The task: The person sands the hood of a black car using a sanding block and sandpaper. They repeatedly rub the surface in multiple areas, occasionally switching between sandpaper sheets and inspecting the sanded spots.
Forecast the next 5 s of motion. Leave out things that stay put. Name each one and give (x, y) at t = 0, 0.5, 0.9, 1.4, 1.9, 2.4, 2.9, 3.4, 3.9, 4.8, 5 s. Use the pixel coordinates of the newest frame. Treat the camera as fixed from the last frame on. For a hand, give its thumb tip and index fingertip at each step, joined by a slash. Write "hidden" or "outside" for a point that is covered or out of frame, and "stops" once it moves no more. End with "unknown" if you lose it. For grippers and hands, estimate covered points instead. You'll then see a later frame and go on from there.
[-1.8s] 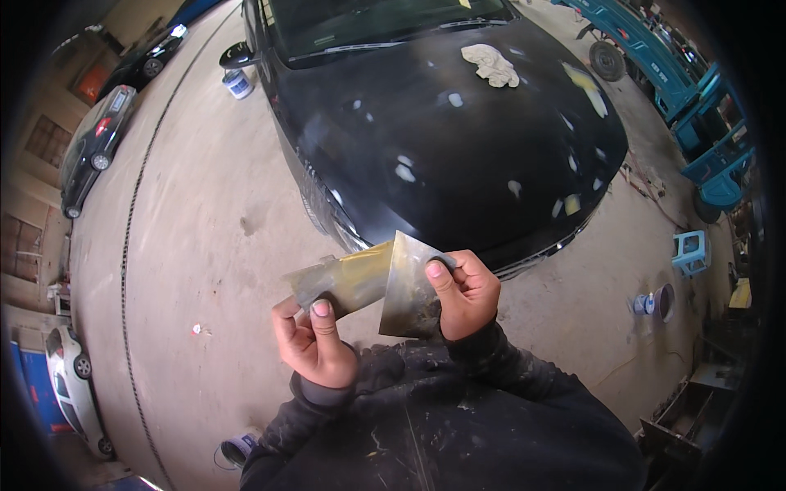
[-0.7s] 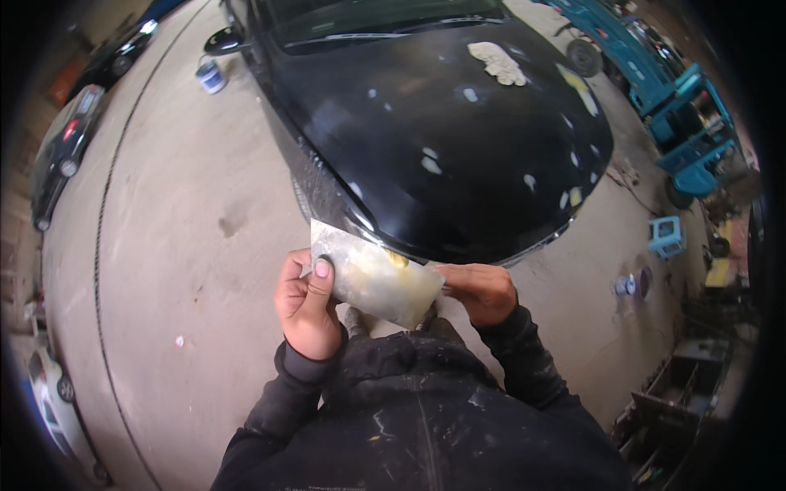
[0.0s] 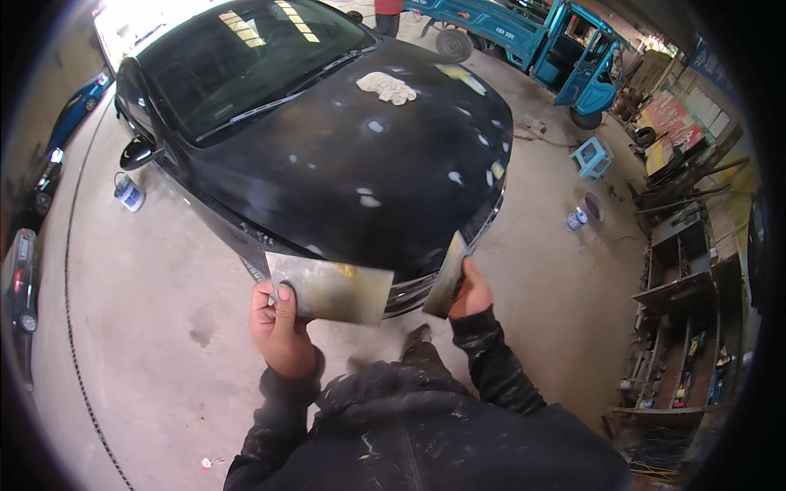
metal putty spreader: (332, 291) (339, 279) (345, 273) (278, 294) (272, 309) (282, 311) (285, 311) (287, 315) (298, 312) (307, 312) (306, 313)
metal putty spreader: (446, 276) (426, 275) (418, 284) (442, 317) (435, 310) (430, 305) (436, 272) (430, 270) (433, 274) (425, 269) (424, 273)
left hand: (280, 292)/(287, 285) (303, 318)/(293, 308) (310, 309)/(299, 299) (242, 300)/(244, 300) (242, 313)/(243, 314) (251, 314)/(252, 317) (255, 310)/(256, 314) (258, 314)/(258, 316) (270, 308)/(271, 311) (278, 307)/(278, 311) (278, 309)/(279, 312)
right hand: (464, 259)/(455, 252) (419, 308)/(405, 285) (399, 316)/(382, 295) (451, 305)/(447, 294) (411, 297)/(417, 259) (437, 296)/(434, 288) (425, 283)/(413, 270) (421, 280)/(408, 267) (423, 288)/(410, 275) (415, 281)/(402, 268) (414, 285)/(402, 272)

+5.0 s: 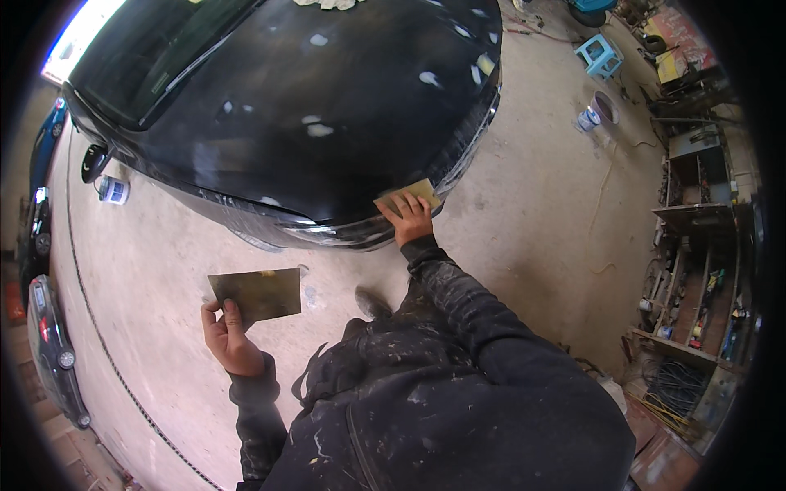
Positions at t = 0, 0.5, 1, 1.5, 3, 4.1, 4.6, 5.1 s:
metal putty spreader: (257, 295) (265, 294) (269, 291) (272, 288) (285, 276) (275, 288) stops
metal putty spreader: (408, 200) (417, 192) (420, 192) (430, 181) (422, 197) (414, 211) (398, 194) (409, 215)
left hand: (224, 301)/(229, 300) (231, 299)/(235, 299) (236, 295)/(240, 294) (239, 291)/(243, 291) (250, 278)/(254, 278) (242, 291)/(247, 290) stops
right hand: (398, 216)/(380, 203) (407, 206)/(391, 192) (412, 211)/(395, 197) (420, 197)/(404, 182) (412, 215)/(396, 200) (402, 228)/(387, 214) (388, 211)/(372, 197) (394, 230)/(380, 215)

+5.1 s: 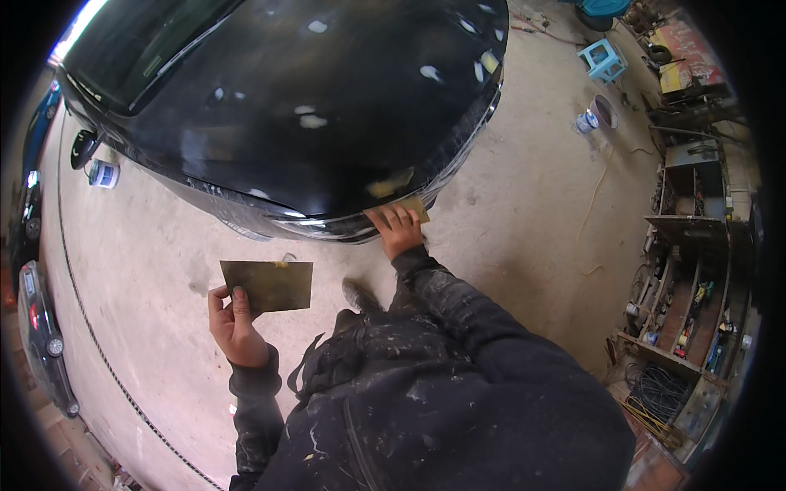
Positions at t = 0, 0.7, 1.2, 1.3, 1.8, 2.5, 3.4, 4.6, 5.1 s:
metal putty spreader: (268, 285) (270, 286) (271, 284) (271, 284) (278, 281) (284, 275) (288, 274) (232, 303) (304, 228)
metal putty spreader: (400, 211) (398, 186) (400, 203) (404, 209) (416, 177) (422, 191) (420, 188) (385, 207) (408, 186)
left hand: (234, 288)/(239, 288) (237, 290)/(241, 290) (239, 287)/(241, 288) (239, 287)/(241, 288) (245, 281)/(248, 282) (251, 275)/(254, 277) (255, 274)/(258, 276) (201, 305)/(205, 303) (258, 214)/(263, 210)
right hand: (384, 226)/(371, 211) (387, 200)/(370, 189) (393, 222)/(373, 207) (394, 225)/(376, 211) (407, 195)/(390, 180) (413, 211)/(397, 194) (409, 205)/(396, 188) (370, 216)/(362, 195) (427, 198)/(421, 170)

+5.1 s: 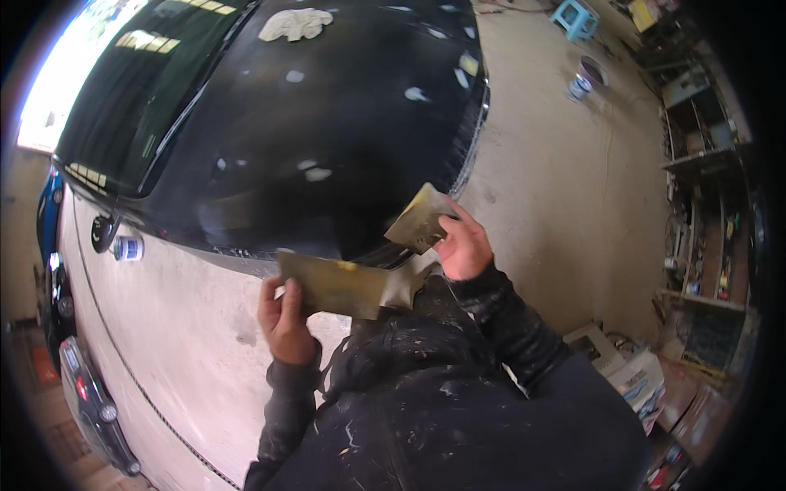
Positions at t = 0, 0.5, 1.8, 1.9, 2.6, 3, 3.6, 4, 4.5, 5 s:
metal putty spreader: (334, 285) (311, 207) stops
metal putty spreader: (421, 218) (416, 246) (442, 225) (442, 223) (442, 207) (440, 213) (428, 228) (421, 238) (415, 249) (435, 210)
left hand: (289, 282)/(293, 276) (267, 191)/(275, 187) (302, 179)/(305, 178) stops
right hand: (442, 226)/(430, 199) (436, 246)/(428, 226) (417, 234)/(419, 214) (417, 233)/(419, 213) (418, 220)/(415, 205) (415, 225)/(413, 205) (404, 233)/(405, 214) (395, 242)/(397, 220) (393, 253)/(394, 233) (411, 223)/(405, 205)

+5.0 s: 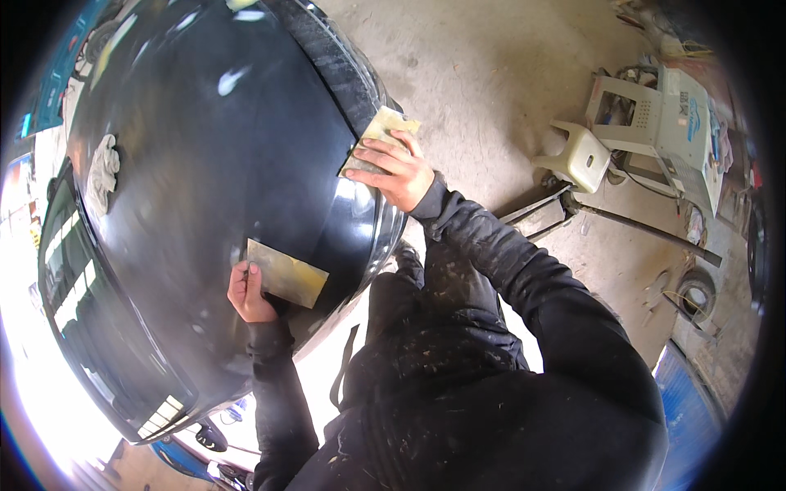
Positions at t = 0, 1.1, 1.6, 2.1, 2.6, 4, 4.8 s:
metal putty spreader: (379, 142) (393, 174) (397, 201) (387, 140) (379, 136) (406, 218) (400, 179)
right hand: (374, 178)/(349, 174) (378, 209)/(355, 195) (390, 233)/(363, 218) (386, 175)/(356, 167) (383, 171)/(352, 166) (403, 242)/(377, 231) (402, 160)/(391, 165)

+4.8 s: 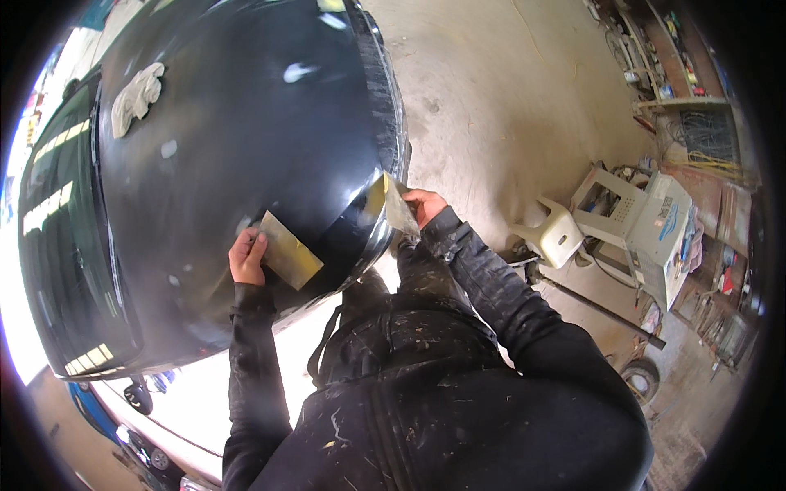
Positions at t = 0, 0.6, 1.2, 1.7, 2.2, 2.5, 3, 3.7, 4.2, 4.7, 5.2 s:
metal putty spreader: (287, 250) (290, 248) (290, 250) (289, 248) (289, 250) (289, 250) (289, 249) (290, 249) (290, 247) (291, 244) (309, 299)
metal putty spreader: (398, 209) (415, 156) (399, 159) (414, 157) (407, 158) (413, 156) (421, 165) (401, 168) (396, 183) (380, 232) (351, 301)
left hand: (261, 234)/(265, 235) (265, 232)/(268, 238) (263, 233)/(267, 238) (262, 232)/(265, 237) (261, 233)/(264, 238) (261, 233)/(265, 237) (260, 232)/(264, 236) (261, 233)/(265, 235) (262, 231)/(265, 232) (257, 229)/(260, 227) (253, 295)/(260, 276)
right hand: (406, 193)/(394, 194) (413, 178)/(393, 170) (398, 187)/(377, 174) (410, 181)/(392, 168) (410, 185)/(386, 169) (413, 180)/(393, 164) (419, 187)/(402, 168) (393, 185)/(380, 163) (378, 197)/(373, 172) (401, 242)/(386, 224) (382, 328)/(354, 290)

